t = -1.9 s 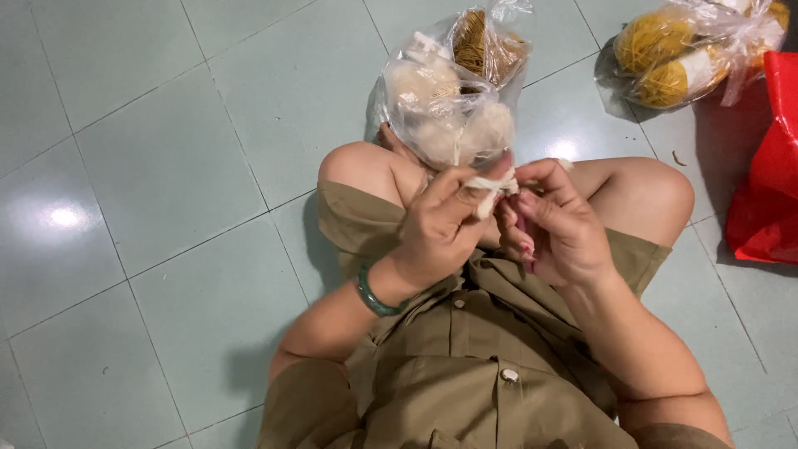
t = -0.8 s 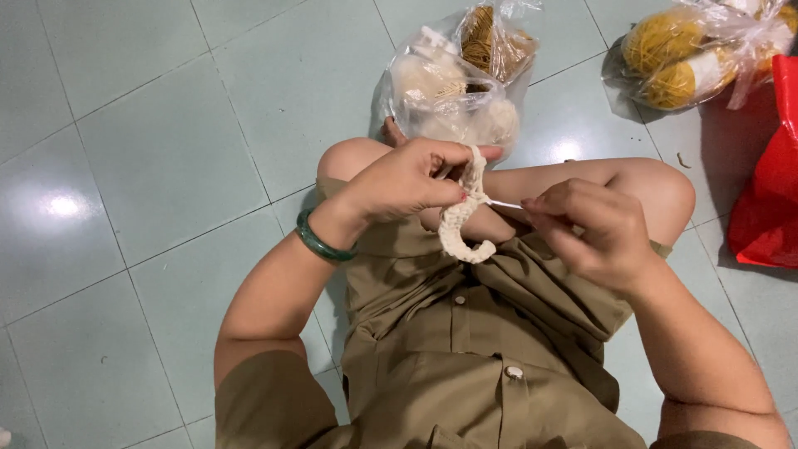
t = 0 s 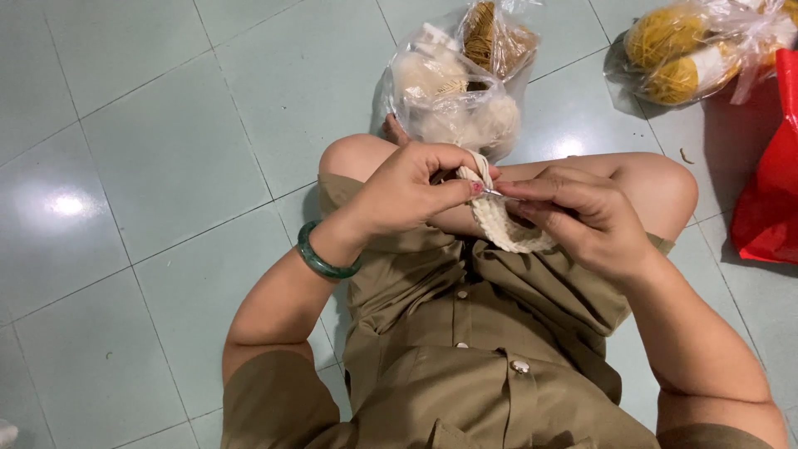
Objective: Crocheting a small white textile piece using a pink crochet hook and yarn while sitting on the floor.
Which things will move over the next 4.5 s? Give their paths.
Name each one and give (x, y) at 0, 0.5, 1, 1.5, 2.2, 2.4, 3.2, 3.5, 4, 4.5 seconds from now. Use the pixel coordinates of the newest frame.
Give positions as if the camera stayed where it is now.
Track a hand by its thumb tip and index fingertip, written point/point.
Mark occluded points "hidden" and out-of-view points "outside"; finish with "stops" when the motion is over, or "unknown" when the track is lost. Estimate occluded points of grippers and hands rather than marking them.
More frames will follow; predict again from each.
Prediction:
white crocheted piece with yarn: (495, 222) (497, 177) (504, 173) (505, 182) (503, 171) (514, 174) (517, 174) (522, 172) (513, 175) (490, 194)
pink crochet hook: (509, 198) (497, 180) (493, 186) (489, 197) (509, 202) (511, 205) (517, 211) (508, 207) (500, 195) (516, 199)
left hand: (476, 189)/(490, 189) (465, 164)/(479, 153) (461, 176)/(475, 168) (470, 185)/(484, 184) (484, 215)/(489, 210) (494, 207)/(495, 215) (495, 207)/(495, 190) (492, 199)/(484, 181) (487, 211)/(494, 150) (468, 186)/(486, 175)
right hand: (522, 210)/(506, 191) (527, 191)/(506, 174) (526, 198)/(502, 187) (526, 201)/(494, 191) (505, 206)/(504, 194) (510, 208)/(509, 201) (503, 210)/(500, 211) (508, 207)/(505, 205) (510, 197)/(501, 192) (524, 208)/(502, 187)

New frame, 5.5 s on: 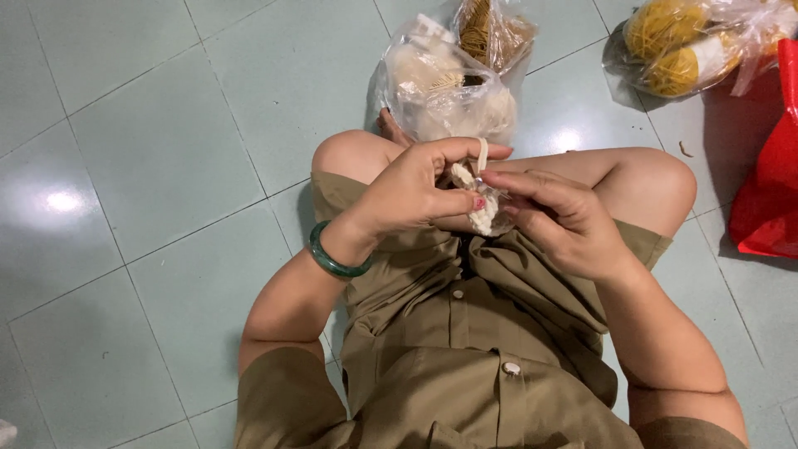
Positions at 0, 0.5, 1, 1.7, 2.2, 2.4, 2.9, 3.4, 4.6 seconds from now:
white crocheted piece with yarn: (481, 207) (485, 167) (479, 187) (485, 226) (518, 246) (515, 243) (509, 242) (484, 194) (469, 194)
pink crochet hook: (503, 197) (506, 198) (510, 178) (515, 199) (524, 221) (522, 246) (519, 209) (493, 169) (477, 187)
left hand: (473, 203)/(497, 156) (482, 177)/(489, 130) (481, 178)/(477, 119) (469, 200)/(491, 176) (453, 213)/(457, 211) (435, 232)/(489, 194) (487, 208)/(513, 180) (454, 164)/(468, 130) (444, 180)/(477, 135)
right hand: (502, 210)/(485, 179) (512, 186)/(511, 165) (509, 180)/(511, 176) (529, 202)/(518, 180) (535, 232)/(516, 213) (549, 264)/(518, 239) (529, 229)/(509, 194) (510, 186)/(494, 165) (516, 205)/(495, 189)

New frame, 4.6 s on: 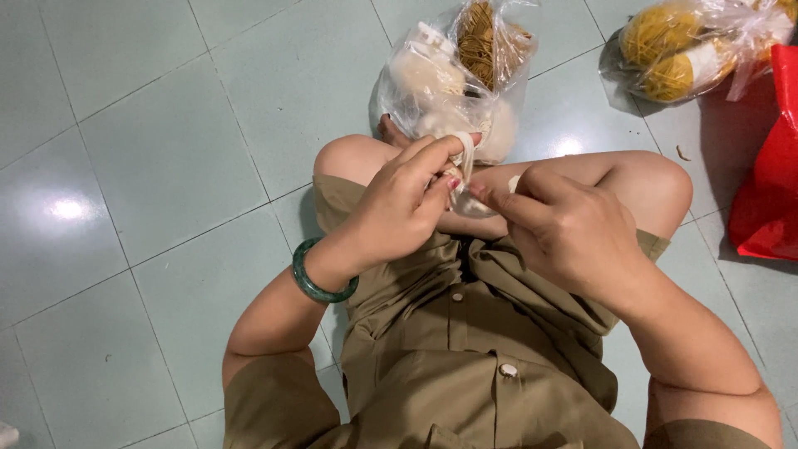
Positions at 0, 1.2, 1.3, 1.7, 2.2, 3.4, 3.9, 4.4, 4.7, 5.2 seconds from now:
white crocheted piece with yarn: (468, 200) (484, 182) (485, 182) (483, 195) (496, 158) (524, 128) (521, 136) (488, 189) (491, 188) (494, 198)
pink crochet hook: (476, 192) (490, 171) (491, 170) (493, 179) (496, 167) (495, 150) (495, 169) (512, 185) (520, 190) (518, 190)
left hand: (443, 185)/(476, 141) (459, 177)/(470, 129) (458, 178)/(471, 130) (459, 185)/(476, 146) (477, 171)/(486, 132) (483, 165)/(458, 90) (466, 177)/(463, 92) (461, 173)/(478, 115) (474, 184)/(489, 130) (490, 193)/(519, 139)
right hand: (514, 210)/(493, 194) (509, 196)/(493, 165) (509, 196)/(489, 164) (515, 200)/(491, 173) (513, 182)/(498, 160) (497, 156)/(501, 149) (521, 173)/(493, 158) (523, 191)/(499, 171) (522, 193)/(499, 171) (520, 201)/(507, 175)

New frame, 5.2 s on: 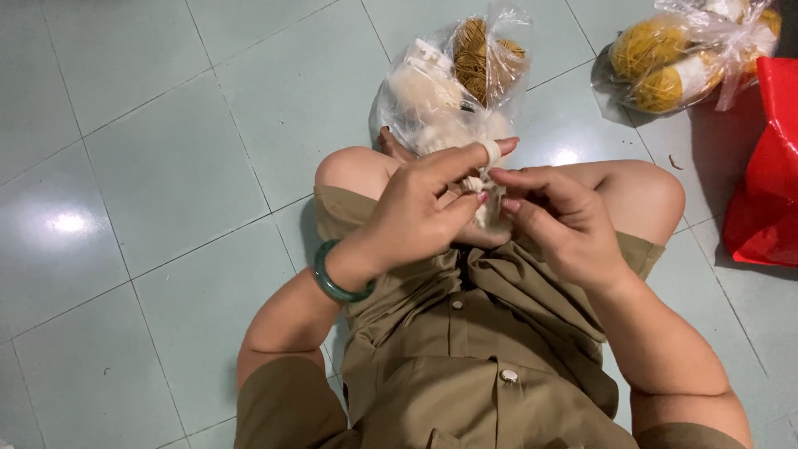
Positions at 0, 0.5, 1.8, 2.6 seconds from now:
white crocheted piece with yarn: (485, 202) (487, 185) (486, 222) (469, 201)
pink crochet hook: (509, 193) (516, 181) (505, 191) (485, 189)
left hand: (481, 197)/(507, 144) (480, 186)/(482, 109) (476, 216)/(490, 163) (459, 206)/(468, 162)
right hand: (511, 204)/(498, 179) (513, 184)/(516, 172) (519, 203)/(505, 181) (497, 201)/(488, 178)

